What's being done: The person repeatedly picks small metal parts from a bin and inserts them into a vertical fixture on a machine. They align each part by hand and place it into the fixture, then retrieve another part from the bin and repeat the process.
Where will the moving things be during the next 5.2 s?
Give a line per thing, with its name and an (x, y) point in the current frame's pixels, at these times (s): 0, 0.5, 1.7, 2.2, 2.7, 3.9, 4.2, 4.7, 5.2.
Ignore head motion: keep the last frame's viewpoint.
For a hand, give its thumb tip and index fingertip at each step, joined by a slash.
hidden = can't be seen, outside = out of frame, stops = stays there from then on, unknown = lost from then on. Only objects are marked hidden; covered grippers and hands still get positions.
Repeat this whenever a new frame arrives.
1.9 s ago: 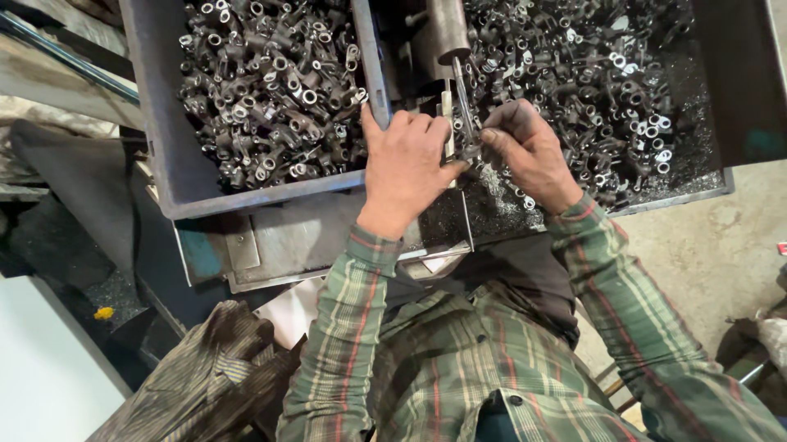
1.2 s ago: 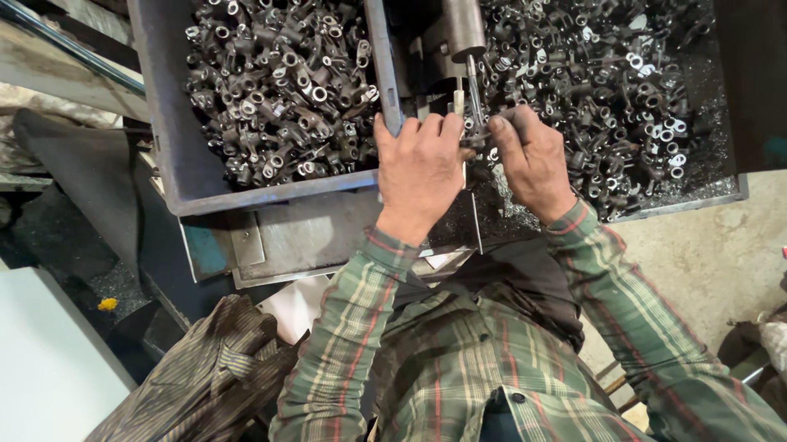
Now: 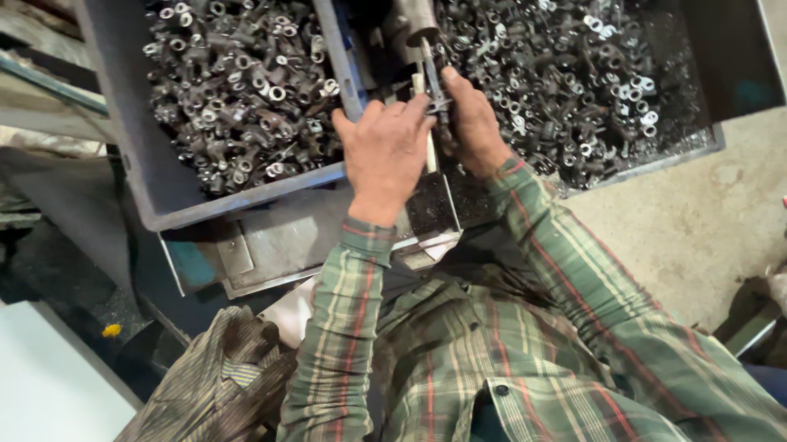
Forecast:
small dark metal rocker arm: (438, 107) (392, 95) hidden hidden hidden hidden hidden hidden hidden
small dark metal rocker arm: hidden (519, 144) (453, 133) (451, 125) (449, 108) (442, 144) (244, 90) hidden hidden
heap of small metal parts: (547, 74) (547, 74) (547, 74) (547, 74) (547, 74) (547, 74) (538, 99) (530, 97) (540, 59)
left hand: (431, 120)/(423, 100) (385, 118)/(384, 104) (439, 140)/(432, 132) (426, 128)/(424, 126) (421, 118)/(423, 101) (428, 150)/(424, 141) (262, 112)/(285, 90) (347, 89)/(345, 77) (419, 102)/(406, 100)
right hand: (454, 71)/(433, 105) (506, 141)/(502, 154) (473, 137)/(470, 118) (471, 136)/(467, 112) (469, 111)/(466, 91) (462, 181)/(475, 135) (544, 198)/(614, 118) (525, 157)/(594, 56) (504, 197)/(508, 176)

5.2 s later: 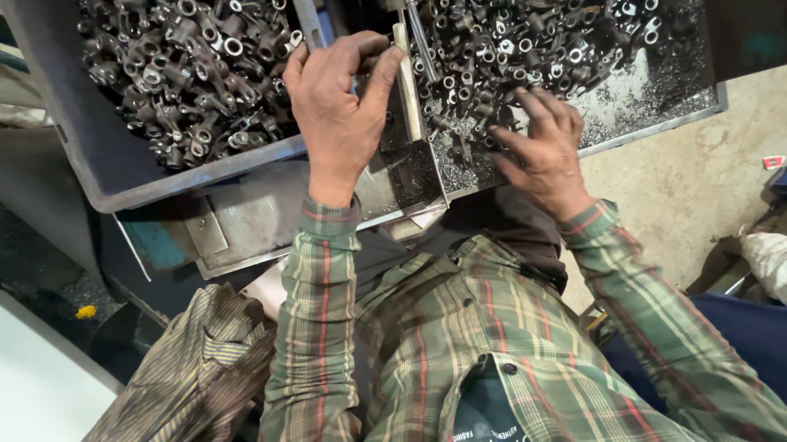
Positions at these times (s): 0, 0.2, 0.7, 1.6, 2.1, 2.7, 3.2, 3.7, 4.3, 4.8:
small dark metal rocker arm: hidden hidden (457, 99) (465, 107) (440, 88) (433, 69) (432, 65) (431, 60) hidden hidden
small dark metal rocker arm: hidden hidden hidden hidden hidden hidden hidden hidden (485, 152) (438, 85)
left hand: (399, 54)/(385, 52) (409, 61)/(391, 54) (441, 108)/(414, 79) (447, 123)/(418, 89) (430, 107)/(424, 96) (412, 88)/(414, 81) (405, 76)/(412, 68) (408, 65)/(408, 68) (267, 39)/(276, 22) (430, 99)/(422, 93)
right hand: (492, 161)/(497, 138) (500, 145)/(501, 125) (477, 93)/(466, 74) (479, 113)/(469, 97) (462, 86)/(454, 70) (452, 67)/(452, 53) (450, 59)/(452, 49) (455, 59)/(458, 47) (471, 163)/(489, 151) (463, 83)/(461, 63)

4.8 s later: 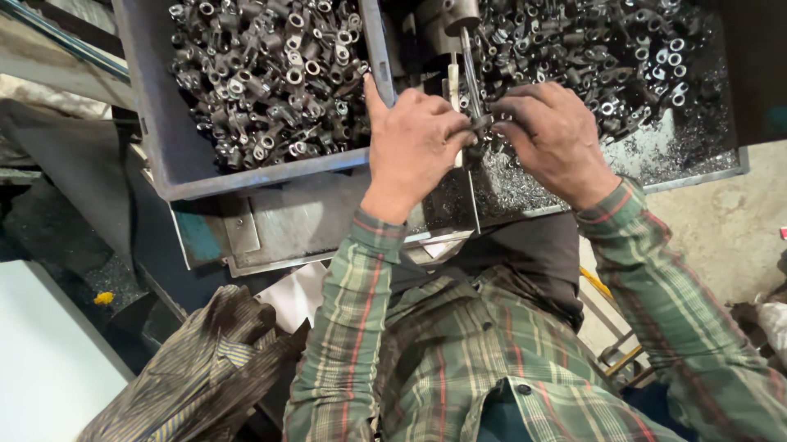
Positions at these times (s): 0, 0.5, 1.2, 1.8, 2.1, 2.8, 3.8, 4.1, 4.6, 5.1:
small dark metal rocker arm: (480, 124) (477, 102) (474, 95) hidden hidden hidden hidden hidden hidden hidden
small dark metal rocker arm: hidden hidden hidden (549, 160) (501, 137) (478, 111) (475, 103) (479, 119) (386, 75) hidden
left hand: (471, 136)/(463, 130) (451, 114)/(457, 106) (461, 102)/(454, 98) (408, 79)/(401, 61) (478, 140)/(466, 116) (450, 119)/(456, 111) (459, 116)/(458, 99) (465, 127)/(458, 123) (374, 77)/(377, 53) (472, 141)/(467, 126)
right hand: (502, 125)/(503, 107) (493, 104)/(494, 83) (492, 95)/(493, 79) (549, 172)/(554, 158) (521, 151)/(521, 132) (501, 117)/(494, 101) (498, 105)/(497, 92) (502, 128)/(499, 107) (508, 149)/(489, 139) (506, 136)/(504, 118)

